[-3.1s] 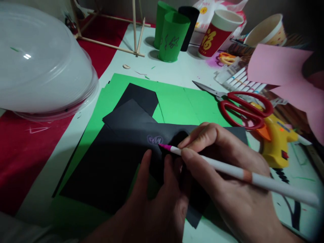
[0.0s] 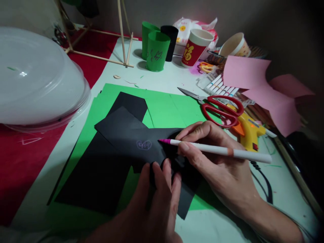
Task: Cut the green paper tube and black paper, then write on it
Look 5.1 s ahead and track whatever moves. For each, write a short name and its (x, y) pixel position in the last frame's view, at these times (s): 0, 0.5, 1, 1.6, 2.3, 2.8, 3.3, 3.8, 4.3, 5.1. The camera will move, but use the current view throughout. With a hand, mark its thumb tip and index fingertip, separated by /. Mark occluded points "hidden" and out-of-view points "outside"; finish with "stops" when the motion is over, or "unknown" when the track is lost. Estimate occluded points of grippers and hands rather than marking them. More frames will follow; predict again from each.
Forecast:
white marker with magenta tip: (216, 150) (217, 151) (212, 149) (212, 149) (220, 153) (223, 151) (223, 144) (216, 148) (213, 148) (221, 153)
left hand: (178, 213)/(178, 174) (176, 211)/(177, 176) (178, 211)/(177, 177) (178, 208)/(176, 174) (182, 212)/(177, 175) (179, 211)/(179, 176) (178, 207)/(179, 173) (175, 200)/(178, 173) (172, 201)/(178, 176) (175, 214)/(177, 178)
right hand: (177, 142)/(186, 147) (176, 142)/(185, 146) (176, 141)/(180, 145) (174, 143)/(180, 146) (176, 143)/(184, 148) (178, 140)/(186, 146) (184, 134)/(190, 141) (176, 141)/(184, 146) (174, 142)/(181, 145) (178, 143)/(186, 149)

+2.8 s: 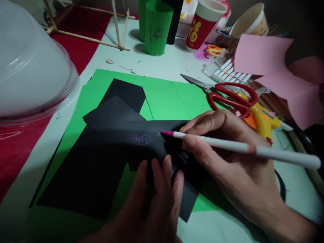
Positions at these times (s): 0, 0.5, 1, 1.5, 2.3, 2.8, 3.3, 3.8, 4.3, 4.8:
white marker with magenta tip: (241, 147) (240, 138) (233, 144) (229, 144) (238, 151) (245, 156) (247, 155) (250, 158) (235, 151) (228, 149)
left hand: (180, 210)/(181, 173) (179, 205)/(181, 171) (175, 199)/(179, 171) (173, 199)/(180, 174) (176, 215)/(179, 176) (178, 219)/(180, 175) (177, 216)/(180, 173) (181, 220)/(181, 175) (174, 209)/(179, 174) (180, 214)/(179, 175)
right hand: (181, 133)/(192, 141) (189, 127)/(195, 135) (179, 135)/(189, 141) (176, 136)/(185, 139) (181, 137)/(191, 144) (186, 137)/(197, 145) (185, 137)/(195, 145) (186, 140)/(200, 149) (178, 141)/(190, 148) (176, 141)/(185, 147)

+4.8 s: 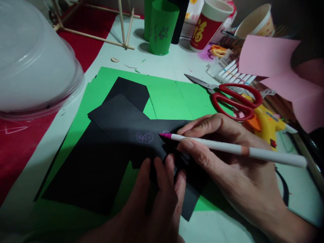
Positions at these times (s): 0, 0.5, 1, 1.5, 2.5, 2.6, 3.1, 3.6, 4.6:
white marker with magenta tip: (233, 148) (245, 153) (251, 157) (255, 161) (239, 146) (239, 147) (245, 149) (293, 131) (240, 159)
left hand: (181, 213)/(181, 174) (184, 221)/(182, 176) (180, 215)/(182, 175) (182, 221)/(182, 177) (186, 220)/(182, 177) (186, 221)/(184, 177) (173, 213)/(183, 172) unknown
right hand: (180, 140)/(189, 145) (183, 140)/(194, 147) (187, 138)/(197, 146) (188, 141)/(200, 150) (190, 137)/(197, 146) (189, 135)/(196, 144) (190, 135)/(198, 148) (235, 116)/(243, 127) (202, 150)/(198, 150)

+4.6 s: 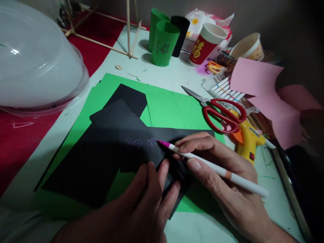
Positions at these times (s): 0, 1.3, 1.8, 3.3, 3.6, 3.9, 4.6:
white marker with magenta tip: (213, 167) (217, 173) (215, 178) (215, 183) (218, 189) (210, 186) (215, 195)
black paper strip with purple writing: (166, 152) (182, 159) stops
left hand: (170, 221)/(177, 184) (172, 219)/(182, 189) (173, 227)/(179, 189) (172, 232)/(178, 189) (171, 231)/(172, 194) (171, 231)/(172, 196) (170, 221)/(167, 201)
right hand: (185, 158)/(182, 157) (184, 160)/(187, 161) (183, 163)/(183, 166) (180, 165)/(186, 167) (180, 170)/(183, 174) (179, 169)/(180, 174) (177, 176)/(184, 185)

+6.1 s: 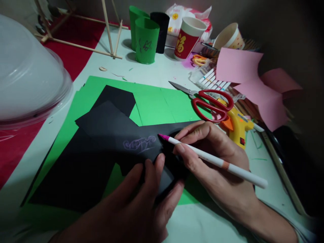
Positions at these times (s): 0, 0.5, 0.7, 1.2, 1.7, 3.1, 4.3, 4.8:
white marker with magenta tip: (213, 159) (216, 159) (223, 168) (216, 168) (225, 166) (241, 156) (225, 170) (229, 172)
black paper strip with purple writing: (161, 147) (160, 147) (160, 147) (160, 147) (160, 147) (155, 148) (150, 147) (149, 147)
left hand: (169, 212)/(181, 179) (167, 218)/(175, 185) (167, 215)/(176, 183) (167, 216)/(174, 185) (166, 213)/(174, 184) (162, 218)/(170, 179) (161, 206)/(171, 173) (162, 208)/(170, 171)
right hand: (176, 148)/(183, 148) (177, 146)/(187, 152) (179, 148)/(189, 152) (177, 149)/(186, 157) (183, 148)/(194, 159) (199, 140)/(209, 148) (181, 151)/(193, 156) (184, 152)/(193, 162)

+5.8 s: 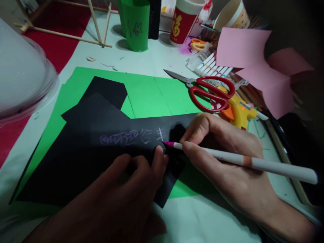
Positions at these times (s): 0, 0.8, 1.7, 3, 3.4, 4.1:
white marker with magenta tip: (240, 160) (227, 144) (210, 150) (218, 146) (232, 148) (231, 142)
black paper strip with purple writing: (144, 142) (134, 144) (136, 142) stops
left hand: (159, 199)/(160, 168) (155, 213)/(157, 174) (162, 205)/(164, 165) (165, 204)/(169, 159) (168, 204)/(168, 159) (167, 206)/(167, 159)
right hand: (184, 141)/(194, 153) (188, 127)/(193, 131) (174, 134)/(181, 136) (181, 128)/(189, 133) (187, 127)/(198, 138) (187, 127)/(199, 136)

